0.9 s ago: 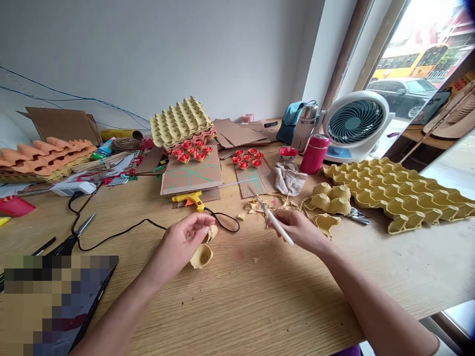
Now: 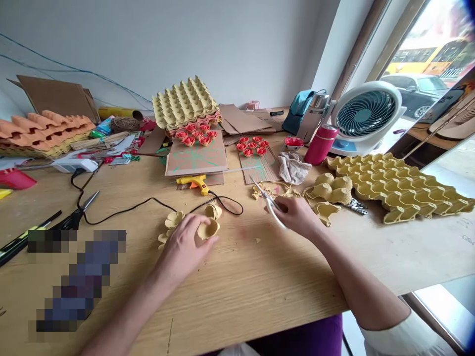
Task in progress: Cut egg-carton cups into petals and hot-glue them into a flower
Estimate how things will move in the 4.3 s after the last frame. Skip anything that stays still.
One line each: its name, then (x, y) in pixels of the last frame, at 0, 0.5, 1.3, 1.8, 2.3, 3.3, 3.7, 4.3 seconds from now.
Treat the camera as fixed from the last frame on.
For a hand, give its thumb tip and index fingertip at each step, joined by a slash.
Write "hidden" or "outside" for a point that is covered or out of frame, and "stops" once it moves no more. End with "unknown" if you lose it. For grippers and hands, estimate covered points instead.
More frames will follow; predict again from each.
white-handled scissors: (269, 202) (267, 203) (259, 207) (264, 212) (259, 214) (246, 203) (249, 206) (251, 205)
yellow egg-carton cup: (208, 230) (238, 225) (233, 224) (233, 223) (238, 232) (232, 231) (239, 232) (239, 229)
left hand: (212, 235)/(210, 227) (247, 233)/(244, 215) (238, 233)/(235, 213) (236, 230)/(232, 212) (242, 243)/(242, 219) (243, 241)/(234, 223) (243, 248)/(241, 225) (241, 242)/(241, 219)
right hand: (267, 208)/(283, 217) (261, 209)/(272, 217) (260, 218)/(268, 221) (261, 220)/(272, 224) (254, 223)/(261, 227) (239, 225)/(247, 223) (243, 223)/(247, 221) (243, 220)/(247, 218)

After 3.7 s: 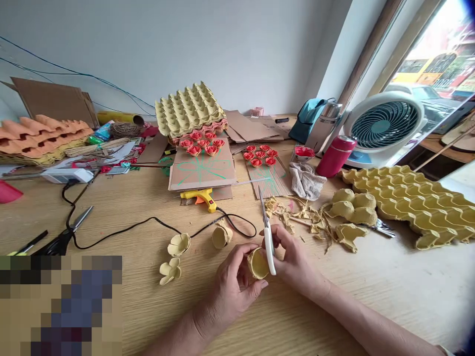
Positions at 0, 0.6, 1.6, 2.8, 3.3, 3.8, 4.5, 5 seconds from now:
white-handled scissors: (267, 229) (270, 228) (265, 248) (265, 246) (264, 249) (261, 242) (260, 245) (259, 247)
yellow egg-carton cup: (258, 263) (260, 261) (237, 250) (240, 255) (244, 259) (244, 259) stops
left hand: (262, 282)/(259, 252) (262, 277)/(259, 246) (229, 248)/(243, 246) (251, 268)/(252, 258) (254, 271)/(242, 238) (252, 271)/(247, 243) (254, 268)/(245, 242) (250, 265)/(244, 242)
right hand: (262, 251)/(266, 249) (262, 248)/(267, 245) (263, 259)/(274, 263) (265, 257)/(270, 259) (263, 261)/(270, 263) (262, 252)/(267, 252) (260, 257)/(267, 258) (260, 262)/(266, 261)

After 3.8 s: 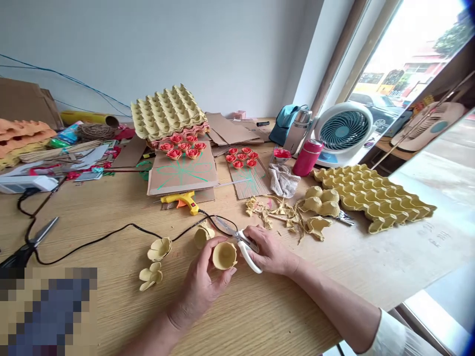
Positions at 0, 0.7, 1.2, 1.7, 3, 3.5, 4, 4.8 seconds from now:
yellow egg-carton cup: (224, 256) (224, 254) (221, 255) (221, 253) (215, 250) (232, 264) (227, 259) (215, 245)
left hand: (232, 267)/(227, 241) (234, 264)/(225, 240) (230, 261)/(225, 241) (229, 259)/(223, 241) (231, 259)/(214, 241) (238, 277)/(236, 250) (231, 269)/(231, 246) (213, 250)/(214, 237)
right hand: (241, 248)/(246, 248) (239, 252)/(246, 254) (240, 257)/(246, 256) (238, 259)/(245, 252) (241, 264)/(250, 259) (247, 250)/(251, 250) (247, 248)/(252, 248) (244, 256)/(249, 255)

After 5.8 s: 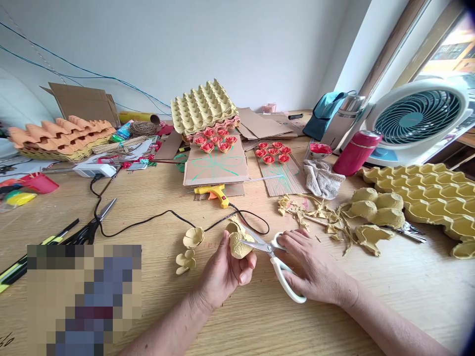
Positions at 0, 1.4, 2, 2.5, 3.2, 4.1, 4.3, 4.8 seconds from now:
white-handled scissors: (271, 251) (282, 231) (285, 227) (279, 232) stops
yellow egg-carton cup: (240, 244) (260, 259) (271, 263) (270, 272) (267, 270) (265, 272) (269, 267) (270, 271)
left hand: (230, 229)/(247, 251) (250, 242)/(270, 267) (267, 256)/(266, 253) (260, 261)/(265, 268) (255, 254)/(266, 258) (252, 249)/(257, 252) (256, 255)/(263, 258) (256, 258)/(258, 267)
right hand: (275, 268)/(279, 259) (269, 263)/(273, 246) (274, 264)/(272, 241) (271, 269)/(269, 250) (269, 271)/(270, 250) (270, 280)/(273, 256) (272, 275)/(272, 248) (271, 275)/(272, 252)

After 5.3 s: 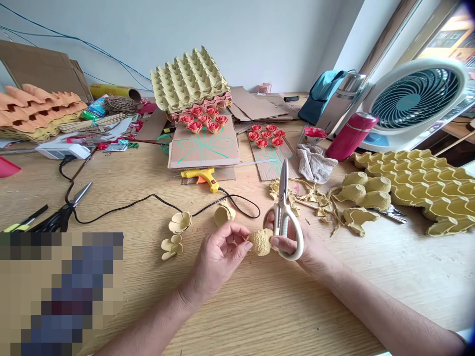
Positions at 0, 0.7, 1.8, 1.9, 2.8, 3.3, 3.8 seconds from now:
white-handled scissors: (282, 208) (277, 217) (271, 219) (270, 218) (273, 216) (269, 222) (270, 222)
yellow egg-carton cup: (262, 242) (258, 250) (253, 259) (252, 258) (256, 247) (257, 250) (256, 252)
left hand: (252, 241)/(249, 239) (243, 243)/(251, 249) (249, 244)/(249, 260) (246, 240)/(251, 252) (244, 241)/(251, 244) (246, 245)/(252, 246) (242, 242)/(248, 249)
right hand: (269, 240)/(269, 223) (261, 257)/(266, 233) (259, 258)/(264, 236) (259, 257)/(264, 237) (258, 255)/(265, 233) (259, 251)/(268, 242) (257, 254)/(267, 243)

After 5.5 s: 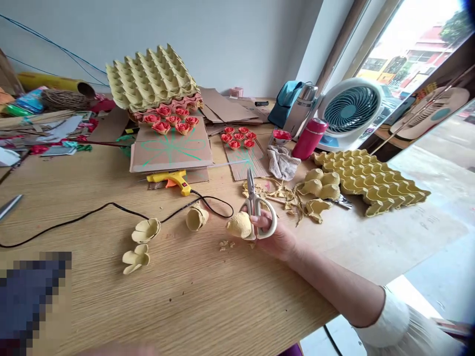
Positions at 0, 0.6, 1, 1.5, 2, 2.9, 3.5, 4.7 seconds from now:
white-handled scissors: (254, 201) (258, 199) (252, 202) (245, 211) (246, 207) (246, 208) (253, 205) (243, 228)
yellow egg-carton cup: (240, 226) (242, 228) (235, 241) (232, 246) (229, 242) (228, 243) (229, 235) (210, 218)
right hand: (250, 219)/(244, 215) (254, 223)/(244, 214) (242, 240)/(241, 222) (232, 248)/(238, 229) (236, 245)/(239, 226) (236, 246)/(239, 228) (237, 238)/(241, 223) (238, 240)/(250, 239)

